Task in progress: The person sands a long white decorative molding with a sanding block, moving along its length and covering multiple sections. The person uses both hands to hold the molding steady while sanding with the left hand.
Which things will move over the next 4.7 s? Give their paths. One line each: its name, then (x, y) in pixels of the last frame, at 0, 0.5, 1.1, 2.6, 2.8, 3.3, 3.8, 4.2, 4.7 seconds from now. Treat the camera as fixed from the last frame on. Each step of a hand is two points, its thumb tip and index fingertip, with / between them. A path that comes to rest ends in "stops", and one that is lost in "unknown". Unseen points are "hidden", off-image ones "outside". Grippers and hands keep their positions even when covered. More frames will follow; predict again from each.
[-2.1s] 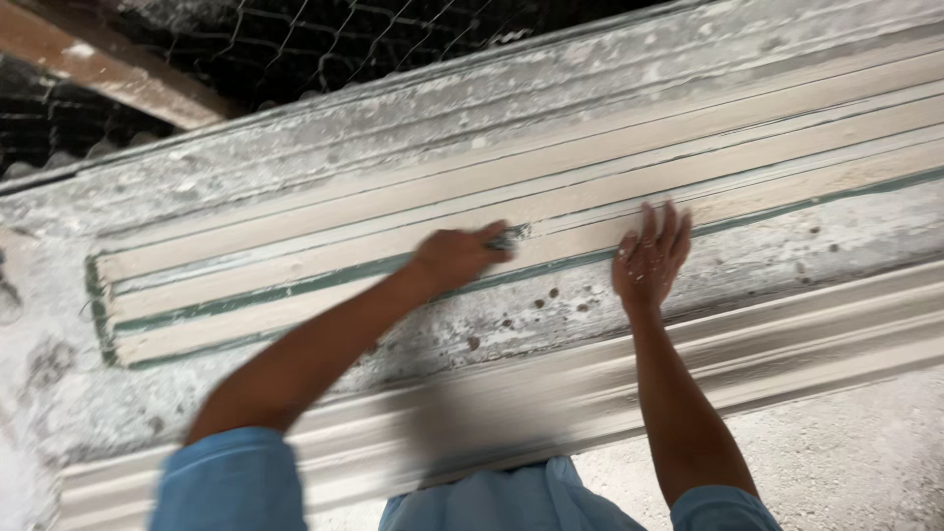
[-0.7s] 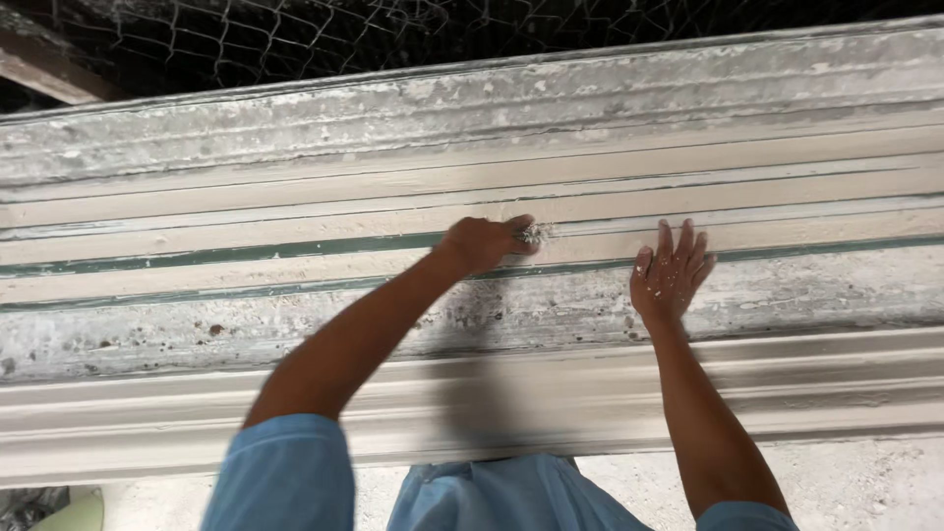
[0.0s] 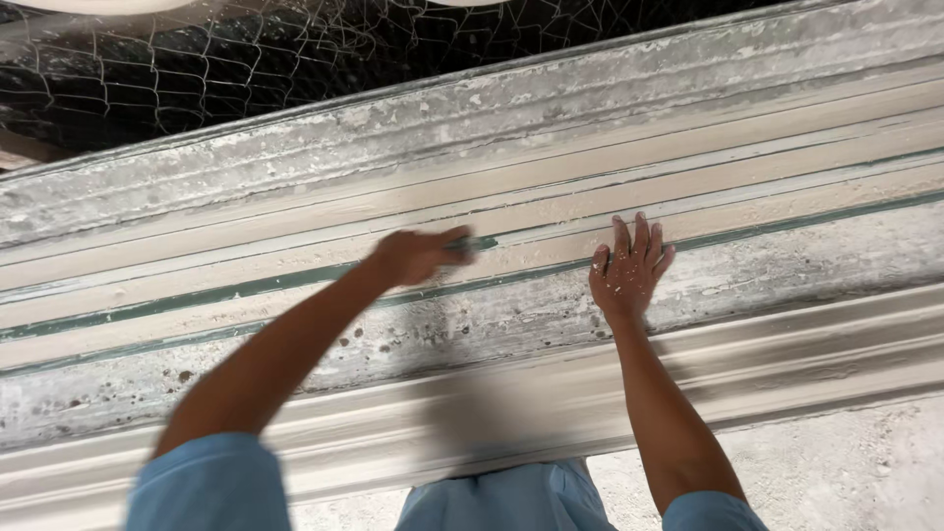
small metal scraper with purple and yellow handle: (460, 246) (570, 224) (586, 240) (558, 233) (685, 206) (653, 215) (658, 220) (717, 207) (864, 170)
left hand: (454, 271)/(469, 241) (540, 240)/(578, 230) (597, 260)/(596, 233) (536, 250)/(579, 248) (679, 223)/(699, 220) (650, 237)/(661, 211) (650, 241)/(681, 224) (701, 225)/(734, 217) (830, 183)/(875, 186)
right hand: (604, 247)/(618, 219) (604, 252)/(627, 219) (730, 224)/(742, 198) (724, 222)/(736, 200) (732, 224)/(744, 197) (907, 183)/(924, 157) (899, 185)/(915, 160) (911, 192)/(925, 161) (900, 194)/(914, 164)

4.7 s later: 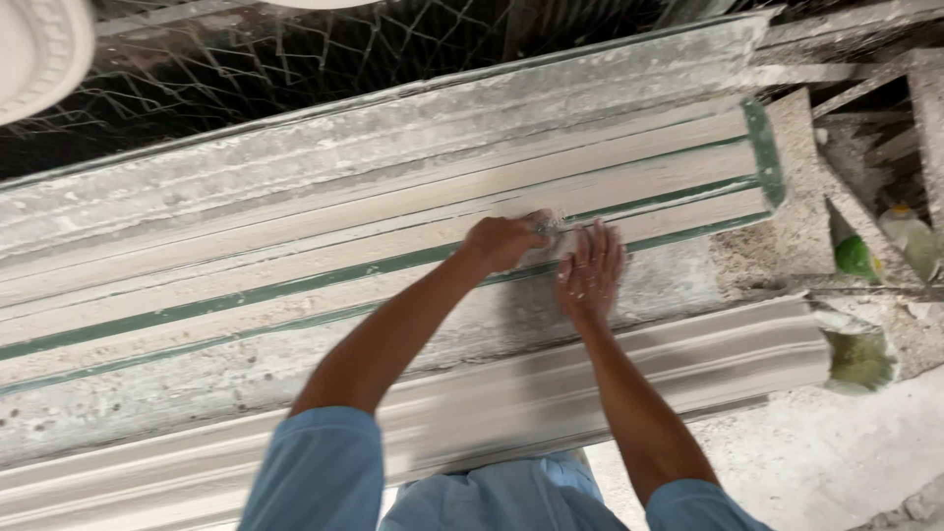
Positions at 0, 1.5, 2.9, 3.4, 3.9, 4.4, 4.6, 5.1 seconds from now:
small metal scraper with purple and yellow handle: (541, 229) (552, 231) (659, 228) (457, 348) (328, 518) outside outside outside
left hand: (512, 241)/(554, 243) (527, 245)/(569, 246) (651, 244)/(674, 197) (465, 345)/(459, 324) (329, 528)/(342, 500) outside outside outside
right hand: (567, 252)/(582, 223) (681, 228)/(745, 173) (693, 240)/(756, 196) (577, 210)/(577, 188) (379, 394)/(362, 362) outside outside outside

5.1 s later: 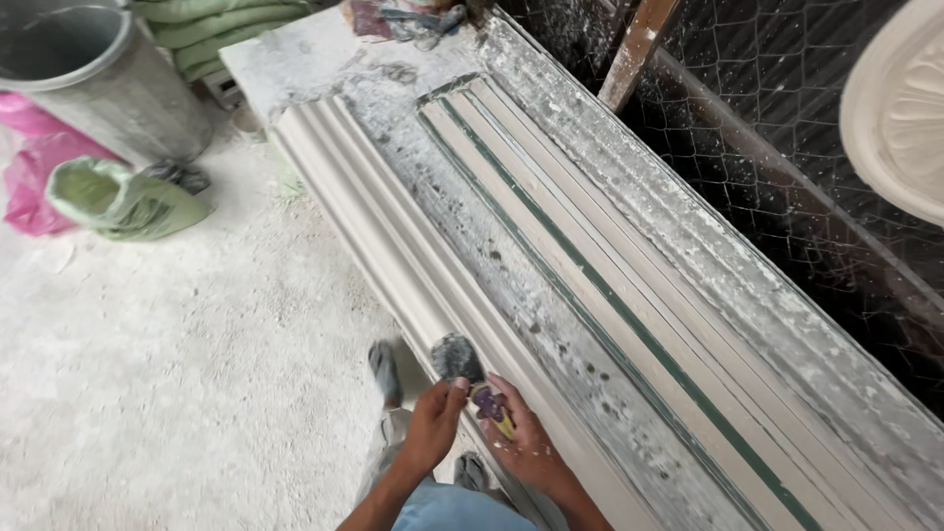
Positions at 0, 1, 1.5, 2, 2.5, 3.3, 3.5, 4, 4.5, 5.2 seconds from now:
small metal scraper with purple and yellow handle: (474, 383) (507, 174) (504, 174) (492, 153) (484, 149) (507, 153) (468, 140) (474, 138) (492, 160) (501, 163)
left hand: (461, 383)/(468, 402) (500, 175)/(509, 150) (494, 172)/(499, 148) (484, 159)/(489, 139) (475, 152)/(482, 129) (488, 167)/(514, 153) (440, 140)/(470, 149) (456, 137)/(479, 159) (468, 154)/(488, 175) (483, 158)/(499, 182)
right hand: (484, 421)/(490, 376) (503, 180)/(515, 178) (498, 176)/(511, 172) (486, 155)/(496, 150) (476, 146)/(488, 140) (478, 224)/(495, 200) (564, 299)/(588, 290) (576, 317)/(600, 315) stops

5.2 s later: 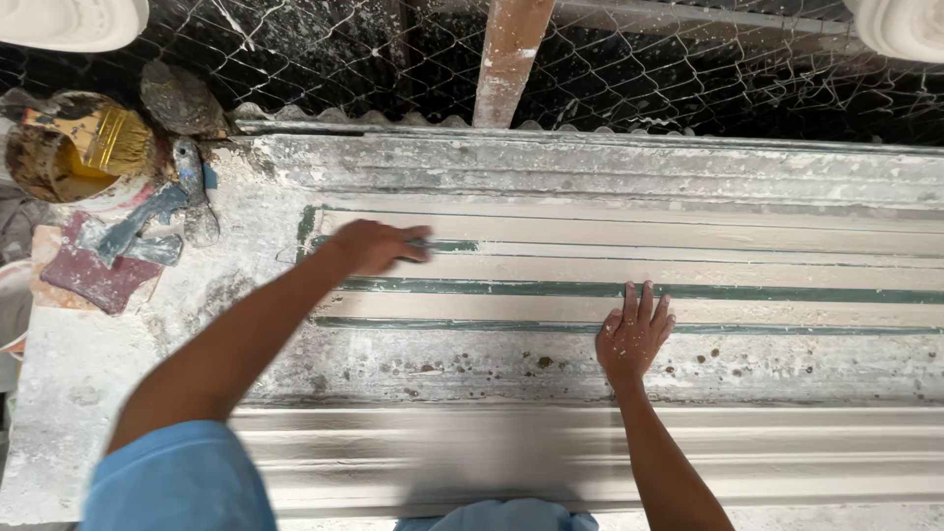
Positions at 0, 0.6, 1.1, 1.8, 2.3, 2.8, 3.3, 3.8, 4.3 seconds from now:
small metal scraper with purple and yellow handle: (413, 245) (423, 252) (460, 249) (486, 251) (509, 248) (544, 248) (532, 245) (517, 250) (534, 251)
left hand: (395, 259)/(433, 262) (393, 267)/(437, 268) (431, 259)/(469, 264) (467, 259)/(501, 268) (485, 262)/(517, 268) (530, 259)/(553, 269) (511, 261)/(543, 258) (495, 268)/(533, 261) (516, 276)/(551, 264)
right hand: (620, 310)/(630, 284) (615, 311)/(627, 285) (613, 312)/(626, 285) (609, 313)/(624, 287) (606, 312)/(622, 287) (603, 313)/(619, 287) (596, 315)/(610, 288) (697, 302)/(699, 275) (696, 307)/(698, 280)

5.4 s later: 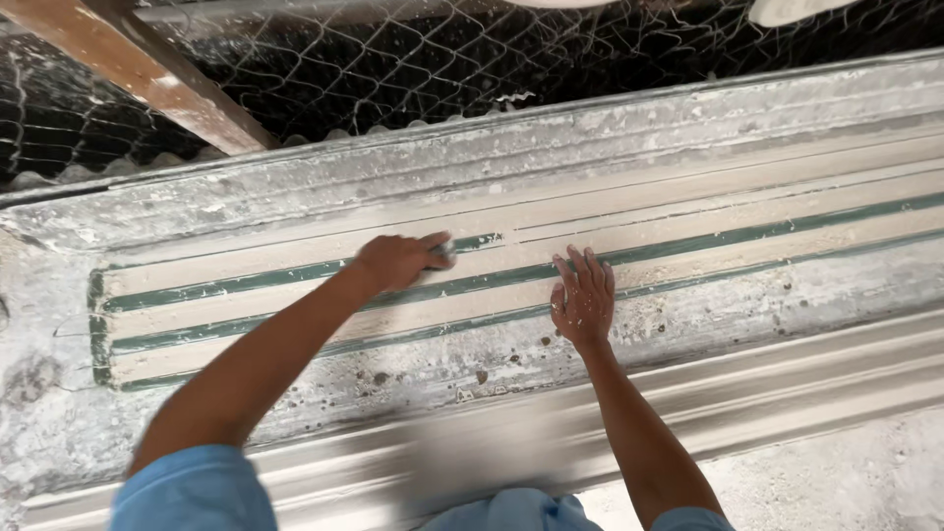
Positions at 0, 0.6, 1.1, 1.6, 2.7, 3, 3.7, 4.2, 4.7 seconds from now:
small metal scraper with purple and yellow handle: (438, 252) (518, 234) (541, 237) (531, 231) (591, 217) (571, 228) (636, 216) (654, 212) (685, 213)
left hand: (419, 271)/(452, 270) (514, 248)/(536, 248) (530, 256)/(548, 253) (518, 249)/(552, 239) (573, 235)/(602, 232) (566, 244)/(584, 244) (625, 231)/(642, 231) (627, 229)/(664, 226) (660, 227)/(696, 225)
right hand: (562, 285)/(558, 259) (563, 285)/(559, 260) (555, 283)/(555, 258) (639, 263)/(637, 238) (664, 268)/(660, 243) (664, 270)/(659, 245) (656, 268)/(655, 246) (767, 236)/(767, 212) (778, 242)/(776, 216)

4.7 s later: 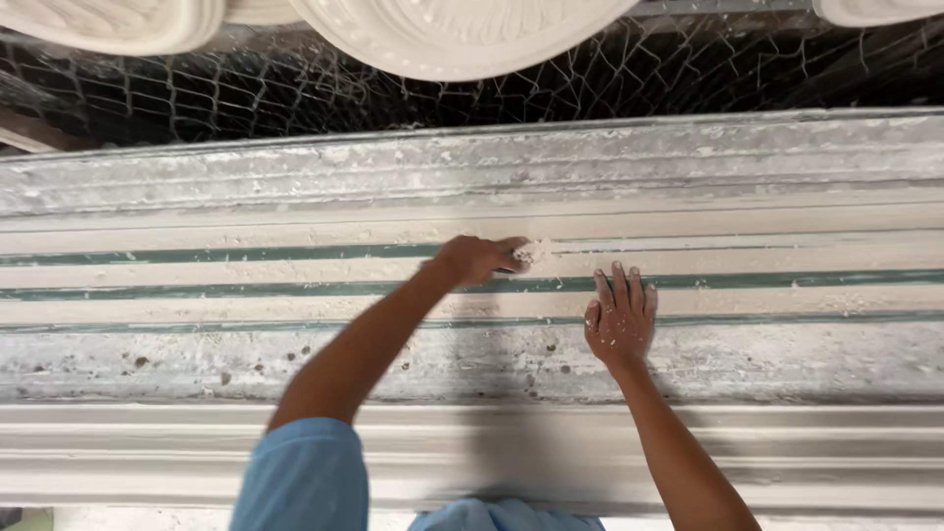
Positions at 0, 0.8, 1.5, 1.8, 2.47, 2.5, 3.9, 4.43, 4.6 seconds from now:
small metal scraper with purple and yellow handle: (512, 257) (479, 256) (582, 251) (494, 250) (591, 255) (606, 254) (627, 253) (613, 254) (703, 253)
left hand: (482, 267)/(523, 270) (451, 269)/(491, 272) (557, 261)/(590, 266) (476, 267)/(516, 265) (571, 269)/(607, 268) (585, 268)/(619, 265) (597, 261)/(632, 270) (595, 265)/(636, 268) (672, 266)/(712, 267)
right hand: (596, 301)/(600, 273) (597, 301)/(601, 274) (589, 300)/(596, 271) (649, 301)/(653, 273) (685, 298)/(687, 266) (685, 299)/(687, 266) (721, 309)/(727, 280) (713, 308)/(724, 280) (708, 311)/(724, 279)

